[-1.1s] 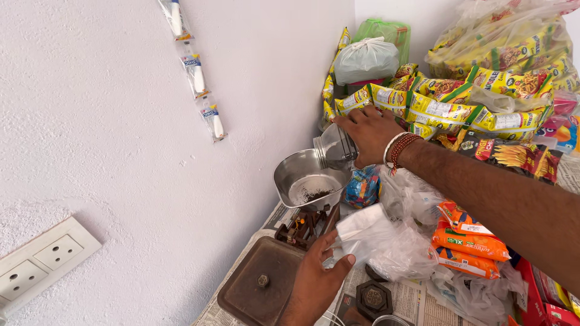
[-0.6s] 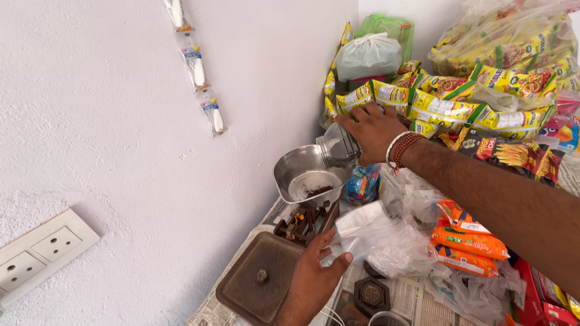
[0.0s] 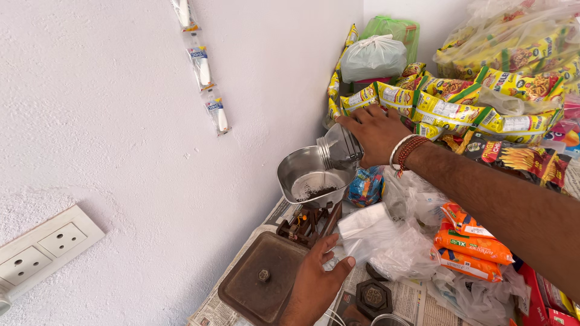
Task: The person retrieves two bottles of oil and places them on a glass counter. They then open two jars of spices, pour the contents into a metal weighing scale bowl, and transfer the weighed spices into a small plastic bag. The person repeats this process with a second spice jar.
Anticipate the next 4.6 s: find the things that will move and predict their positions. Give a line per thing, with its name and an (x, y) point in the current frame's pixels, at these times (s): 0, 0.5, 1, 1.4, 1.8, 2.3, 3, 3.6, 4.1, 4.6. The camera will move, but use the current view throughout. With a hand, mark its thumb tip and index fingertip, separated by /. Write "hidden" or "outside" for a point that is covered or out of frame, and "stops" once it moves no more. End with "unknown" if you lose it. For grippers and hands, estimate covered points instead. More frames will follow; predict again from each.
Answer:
medium hexagonal metal scale weight: hidden hidden hidden hidden hidden hidden hidden hidden (340, 289) (270, 264)
left hand: (351, 261)/(334, 237) (351, 260)/(334, 239) (352, 267)/(336, 246) (356, 267)/(338, 245) (354, 267)/(337, 245) (354, 272)/(338, 249) (340, 282)/(325, 263) outside/(323, 324) (345, 300)/(335, 281) (279, 272)/(264, 254)
right hand: (366, 167)/(339, 118) (364, 167)/(337, 118) (363, 164)/(338, 116) (359, 164)/(333, 119) (359, 163)/(330, 119) (359, 162)/(332, 118) (356, 168)/(334, 118) (360, 173)/(342, 119) stops

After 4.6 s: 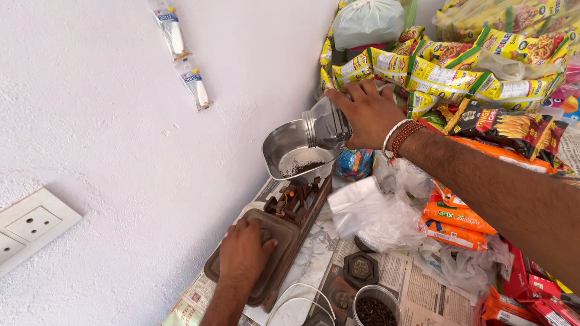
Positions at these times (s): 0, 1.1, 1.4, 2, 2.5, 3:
left hand: (274, 245)/(259, 228) (328, 291)/(328, 275) (341, 302)/(349, 295) (339, 299)/(336, 292) (304, 298)/(312, 282) outside/(253, 312)

